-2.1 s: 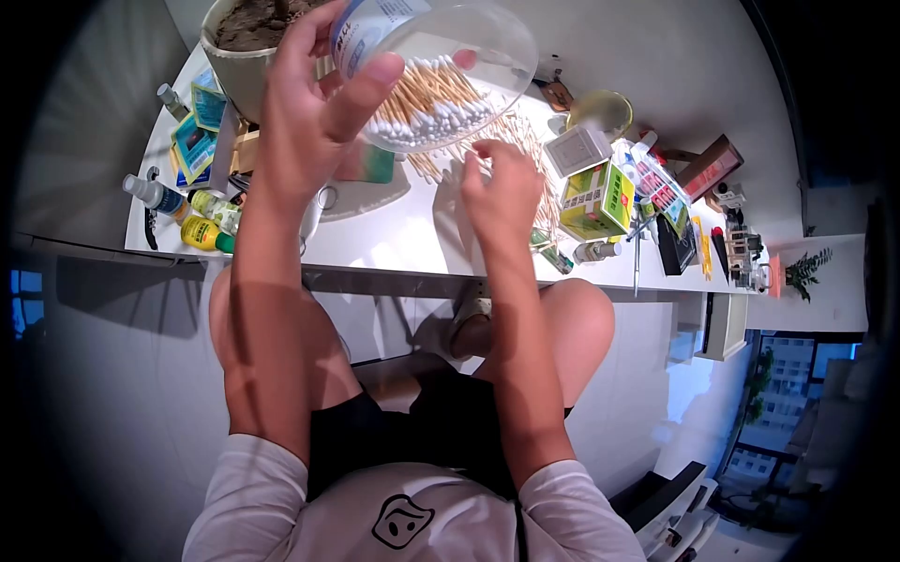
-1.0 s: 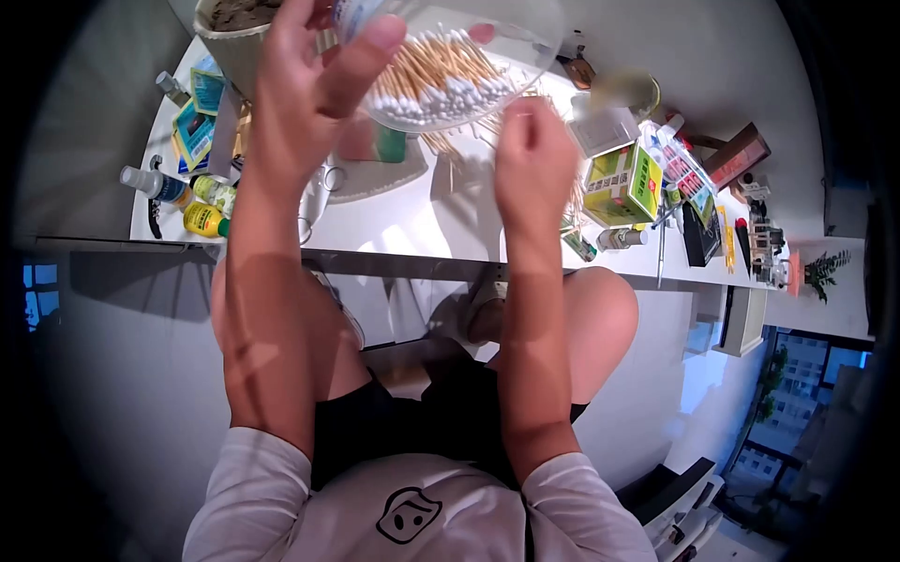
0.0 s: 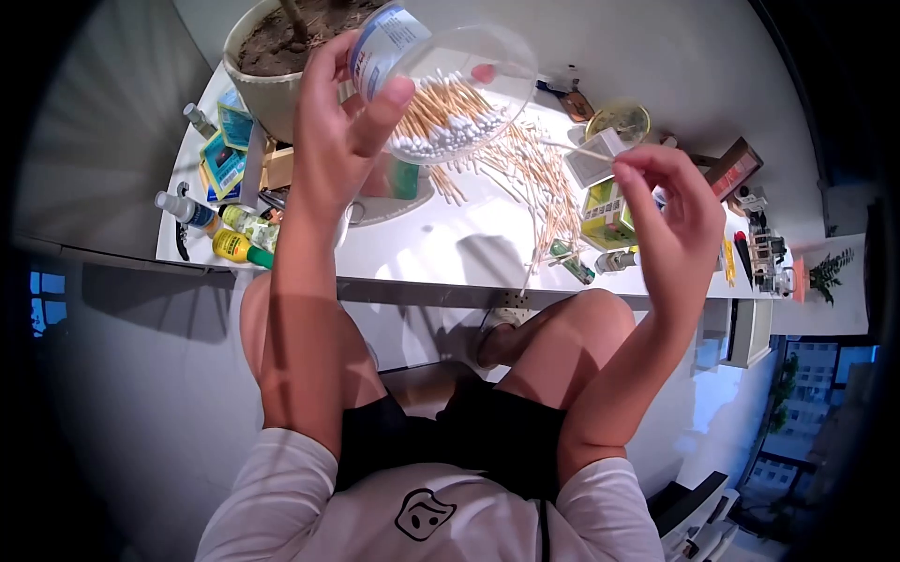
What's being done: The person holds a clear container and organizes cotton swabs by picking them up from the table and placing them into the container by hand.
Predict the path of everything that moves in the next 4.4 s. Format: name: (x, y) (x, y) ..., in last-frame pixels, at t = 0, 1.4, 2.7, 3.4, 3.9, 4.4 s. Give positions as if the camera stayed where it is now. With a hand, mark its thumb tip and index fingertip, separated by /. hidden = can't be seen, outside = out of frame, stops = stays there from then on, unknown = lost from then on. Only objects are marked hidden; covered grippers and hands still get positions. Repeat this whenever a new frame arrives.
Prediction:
clear plastic cotton swab container: (442, 84) (463, 104) (495, 119) (480, 113) (474, 111) (455, 98)
left hand: (412, 83)/(371, 37) (432, 116)/(386, 52) (474, 146)/(422, 55) (459, 128)/(411, 52) (446, 114)/(398, 46) (404, 90)/(369, 37)
right hand: (622, 170)/(625, 159) (646, 135)/(646, 128) (523, 135)/(525, 120) (514, 139)/(525, 121) (471, 171)/(479, 147) (501, 184)/(510, 182)

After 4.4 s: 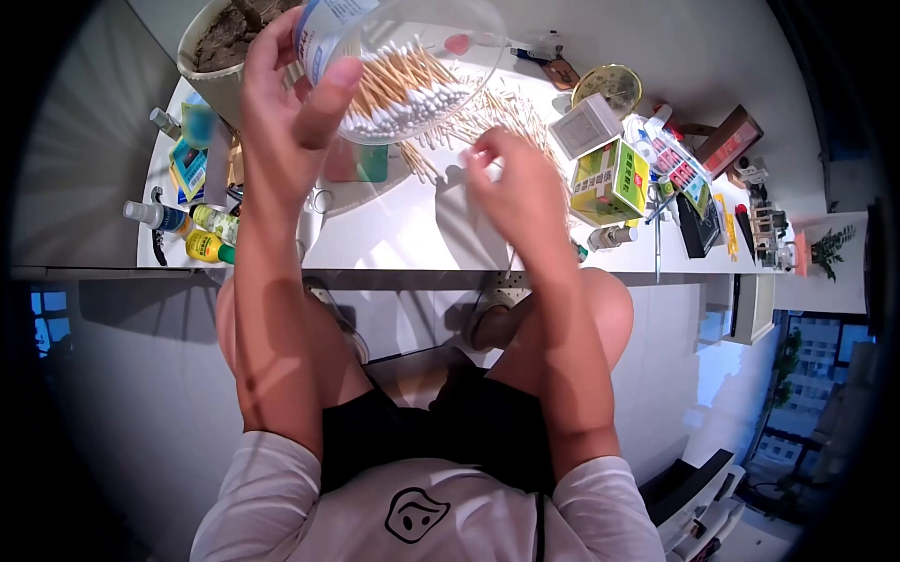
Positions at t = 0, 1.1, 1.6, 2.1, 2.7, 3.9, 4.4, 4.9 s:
clear plastic cotton swab container: (404, 65) (390, 63) (384, 63) (399, 67) (386, 63) (381, 63) (391, 66) (391, 66)
wooden cotton swab: hidden hidden hidden hidden hidden (476, 89) (431, 72) hidden
right hand: (474, 158)/(485, 155) (524, 93)/(524, 105) (514, 143)/(516, 137) (426, 98)/(432, 71) (455, 168)/(464, 161) (438, 120)/(443, 119) (432, 128)/(431, 96) (426, 110)/(424, 86)

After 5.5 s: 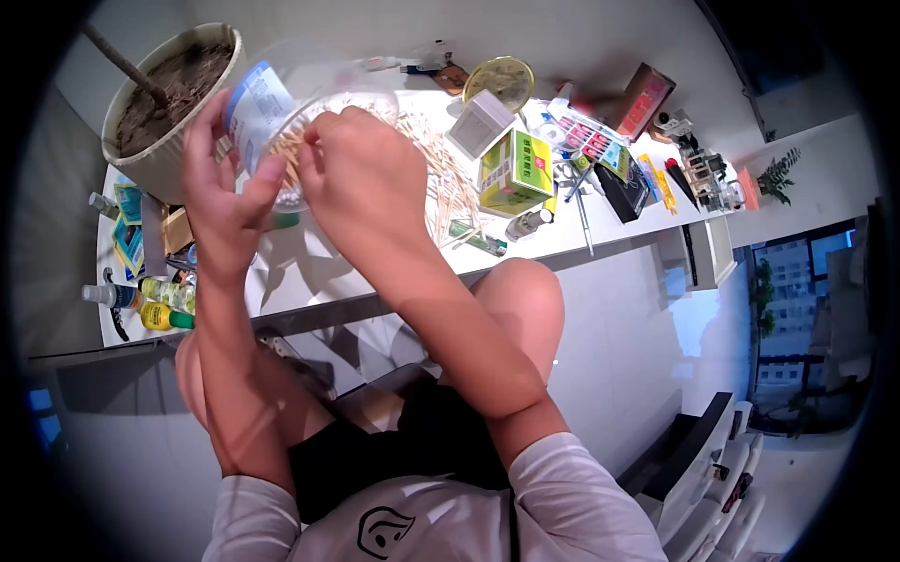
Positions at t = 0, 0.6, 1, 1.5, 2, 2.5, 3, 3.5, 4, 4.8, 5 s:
clear plastic cotton swab container: (307, 110) (297, 108) (263, 120) (256, 121) (248, 123) (257, 121) (253, 122) (244, 119) (251, 121) stops
wooden cotton swab: hidden hidden hidden hidden hidden hidden hidden (435, 86) (376, 93) (292, 114) (291, 116)
left hand: (277, 157)/(231, 91) (280, 152)/(229, 89) (221, 137)/(187, 92) (202, 139)/(185, 93) (210, 139)/(177, 96) (207, 138)/(184, 92) (197, 139)/(172, 96) (199, 140)/(177, 92) (208, 136)/(182, 92) stops
right hand: (312, 145)/(322, 146) (298, 160)/(312, 153) (337, 176)/(349, 190) (330, 212)/(340, 208) (365, 146)/(366, 146) (319, 137)/(329, 114) (342, 204)/(348, 200) (470, 109)/(476, 105) (360, 123)/(365, 126) (303, 137)/(332, 143) (301, 141)/(331, 143)

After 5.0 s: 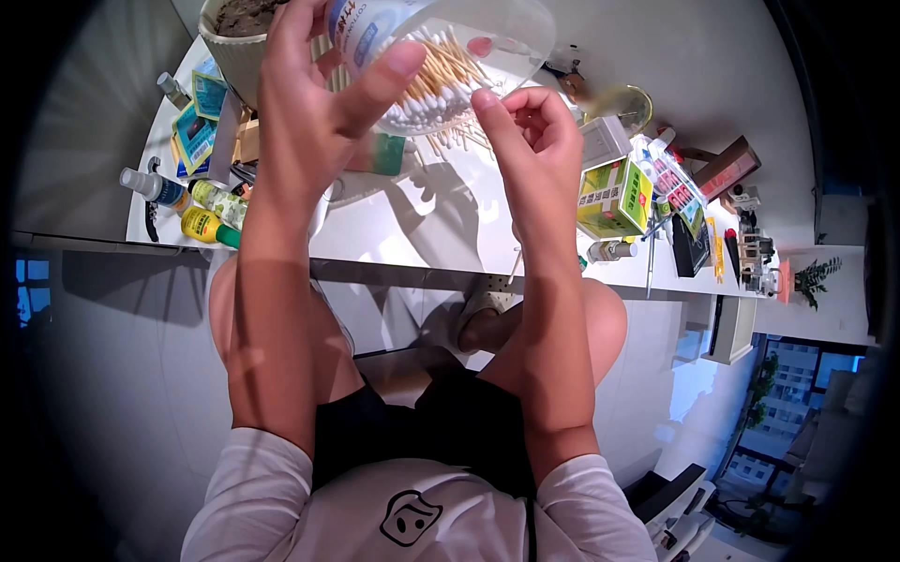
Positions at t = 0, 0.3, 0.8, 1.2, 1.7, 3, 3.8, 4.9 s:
clear plastic cotton swab container: (440, 51) (438, 51) (441, 54) (444, 56) (439, 56) (420, 48) (438, 53) (425, 52)
left hand: (398, 43)/outside (398, 43)/outside (399, 44)/outside (396, 45)/outside (387, 39)/outside (392, 33)/outside (383, 36)/outside (376, 30)/outside
right hand: (477, 95)/(497, 110) (471, 98)/(497, 110) (460, 100)/(501, 116) (488, 89)/(506, 113) (464, 102)/(497, 110) (436, 172)/(441, 170) (523, 84)/(548, 70) (553, 122)/(557, 126)

